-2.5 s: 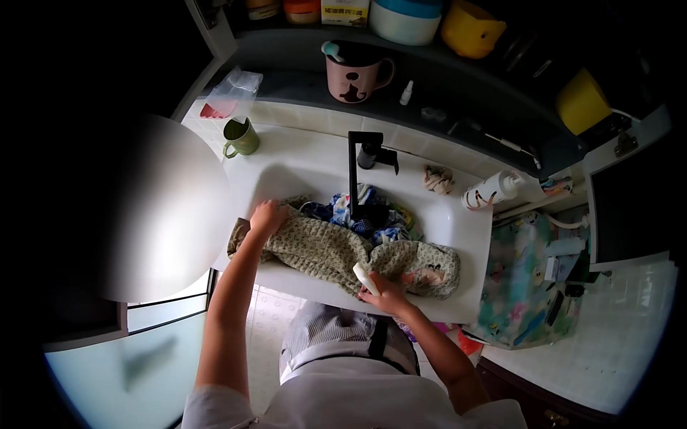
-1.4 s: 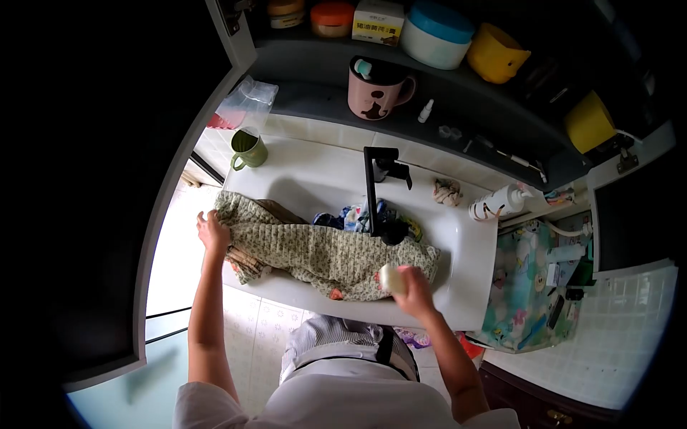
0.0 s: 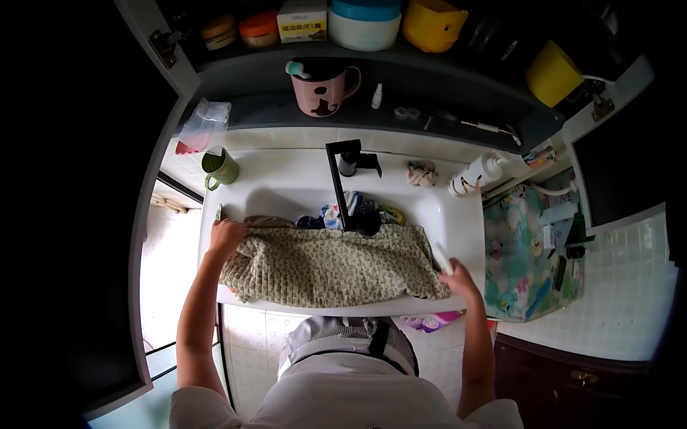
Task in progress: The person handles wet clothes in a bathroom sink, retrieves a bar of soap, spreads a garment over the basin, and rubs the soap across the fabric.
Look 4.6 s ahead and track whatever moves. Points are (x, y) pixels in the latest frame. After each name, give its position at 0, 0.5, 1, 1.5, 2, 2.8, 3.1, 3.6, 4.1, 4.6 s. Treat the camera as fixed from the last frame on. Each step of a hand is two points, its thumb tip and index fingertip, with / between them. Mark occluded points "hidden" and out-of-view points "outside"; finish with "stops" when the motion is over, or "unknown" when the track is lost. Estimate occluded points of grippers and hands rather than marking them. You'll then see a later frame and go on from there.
green patterned quilted cloth: (331, 265) (327, 265) (344, 239) (345, 238) (342, 242) (338, 243) (337, 241) (353, 246) stops
white bar of soap: (442, 260) (400, 231) (448, 205) (433, 285) (512, 245) (440, 251) (420, 238) (512, 248) (482, 255) (444, 286)
left hand: (244, 232)/(248, 227) (226, 233)/(237, 217) (280, 178)/(280, 163) (259, 281)/(236, 265) (200, 246)/(200, 244) (217, 276)/(214, 269) (213, 258)/(216, 249) (187, 257)/(192, 255) (233, 262)/(224, 262) (234, 256)/(229, 257)
right hand: (441, 278)/(443, 267) (410, 241)/(409, 230) (454, 219)/(462, 203) (431, 291)/(444, 279) (484, 247)/(496, 236) (439, 260)/(441, 246) (415, 250)/(421, 241) (485, 266)/(492, 248) (464, 266)/(467, 265) (440, 297)/(453, 293)

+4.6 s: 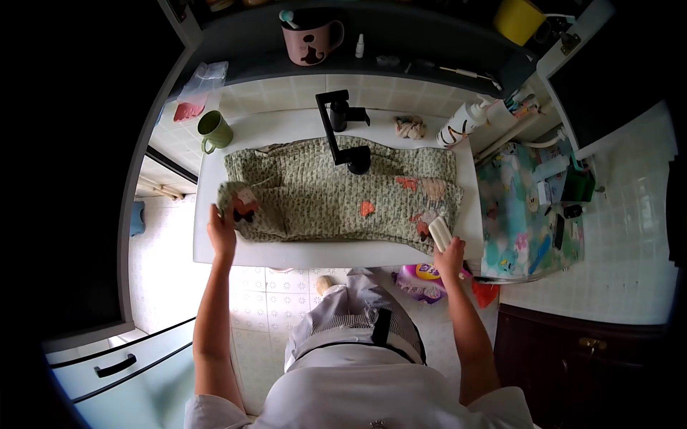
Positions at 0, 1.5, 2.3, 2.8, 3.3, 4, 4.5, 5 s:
green patterned quilted cloth: (341, 197) (347, 214) stops
white bar of soap: (441, 235) (458, 170) (466, 160) (364, 246) (370, 241) (408, 230) (350, 247) (362, 241)
left hand: (228, 206)/(224, 209) (250, 176)/(231, 166) (235, 166)/(222, 157) (351, 251)/(346, 227) (320, 259)/(316, 236) stops
right hand: (438, 247)/(451, 241) (446, 175)/(456, 175) (460, 167)/(473, 162) (367, 259)/(373, 232) (360, 246)/(371, 221) (396, 235)/(416, 217) (332, 258)/(332, 236) (362, 258)/(353, 240)

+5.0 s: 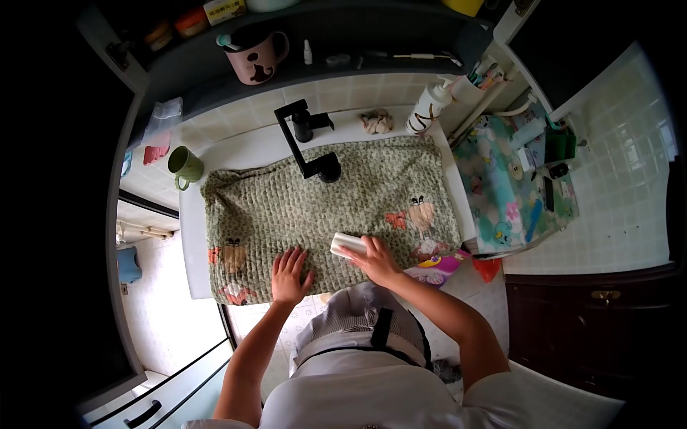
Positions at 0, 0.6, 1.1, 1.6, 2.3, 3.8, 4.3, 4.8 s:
white bar of soap: (350, 247) (351, 244) (384, 230) (383, 242) (365, 254) (371, 256) (369, 255) (382, 254)
left hand: (311, 271)/(303, 252) (326, 264)/(324, 246) (326, 268)/(324, 254) (339, 265)/(338, 250) (347, 249)/(351, 238) (341, 240)/(345, 236) (338, 233)/(343, 233) (347, 238)/(347, 236)
right hand: (353, 263)/(340, 247) (341, 253)/(330, 237) (379, 246)/(368, 233) (376, 255)/(366, 240) (361, 260)/(360, 257) (350, 270)/(352, 267) (348, 268)/(346, 269) (364, 265)/(359, 267)

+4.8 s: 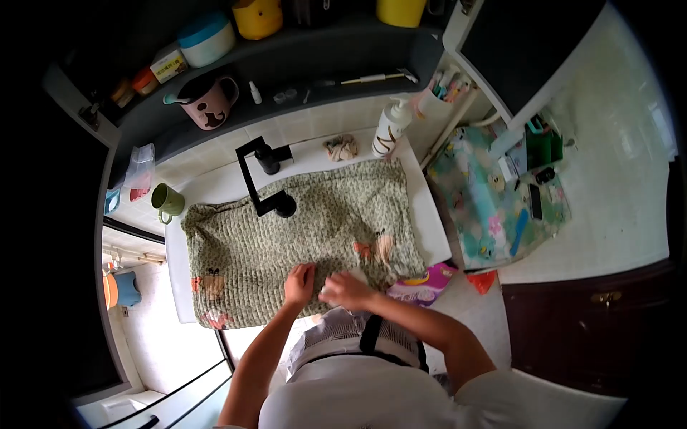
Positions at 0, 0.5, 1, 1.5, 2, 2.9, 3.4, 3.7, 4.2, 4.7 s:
white bar of soap: (346, 282) (347, 277) (312, 291) (325, 276) (321, 278) (248, 305) (320, 271) (239, 307) (253, 298) (301, 280)
left hand: (312, 268)/(313, 266) (308, 275)/(311, 269) (287, 294)/(287, 275) (247, 308)/(244, 289) (244, 311)/(240, 292) stops
right hand: (330, 293)/(323, 296) (337, 285)/(330, 288) (300, 298)/(295, 297) (318, 274)/(310, 269) (320, 276)/(308, 272) (249, 304)/(238, 300) (322, 278)/(313, 263) (244, 309)/(229, 303) (258, 301)/(244, 292) (307, 286)/(289, 270)

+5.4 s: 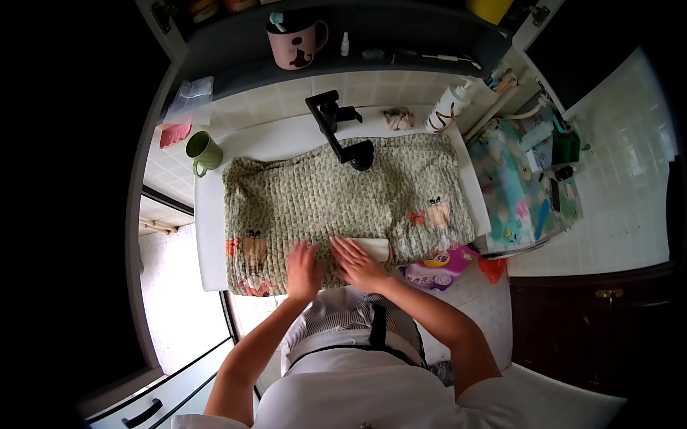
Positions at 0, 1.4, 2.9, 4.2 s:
white bar of soap: (368, 250) (371, 248) (362, 171) (357, 182)
left hand: (322, 263)/(314, 244) (377, 243)/(361, 217) (341, 160)/(362, 152) (342, 171)/(358, 164)
right hand: (339, 271)/(334, 245) (408, 219)/(403, 199) (375, 131)/(379, 117) (353, 174)/(352, 151)

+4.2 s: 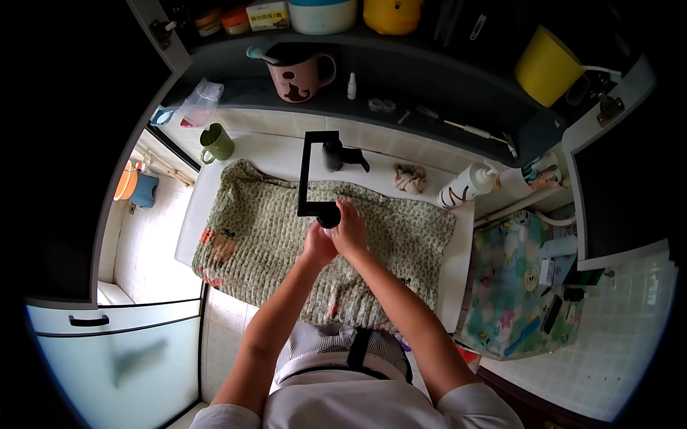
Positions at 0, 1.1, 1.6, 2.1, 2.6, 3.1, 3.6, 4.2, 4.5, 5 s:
white bar of soap: (332, 231) (332, 249) (338, 259) (332, 236) (317, 231) (330, 238) (336, 246) (322, 248) (316, 248) (312, 255)
left hand: (320, 215)/(342, 213) (321, 215)/(325, 215) (320, 226)/(320, 220) (330, 226)/(336, 223) (314, 224)/(334, 221) (317, 220)/(339, 226) (336, 240)/(344, 240) (291, 268)/(288, 253) (260, 275)/(261, 260) (257, 275)/(258, 262)
right hand: (331, 221)/(339, 199) (332, 218)/(339, 215) (328, 250)/(342, 241) (334, 218)/(341, 207) (325, 236)/(323, 213) (352, 181)/(368, 164) (344, 229)/(348, 220) (328, 219)/(348, 209) (314, 258)/(310, 233) (316, 266)/(307, 240)

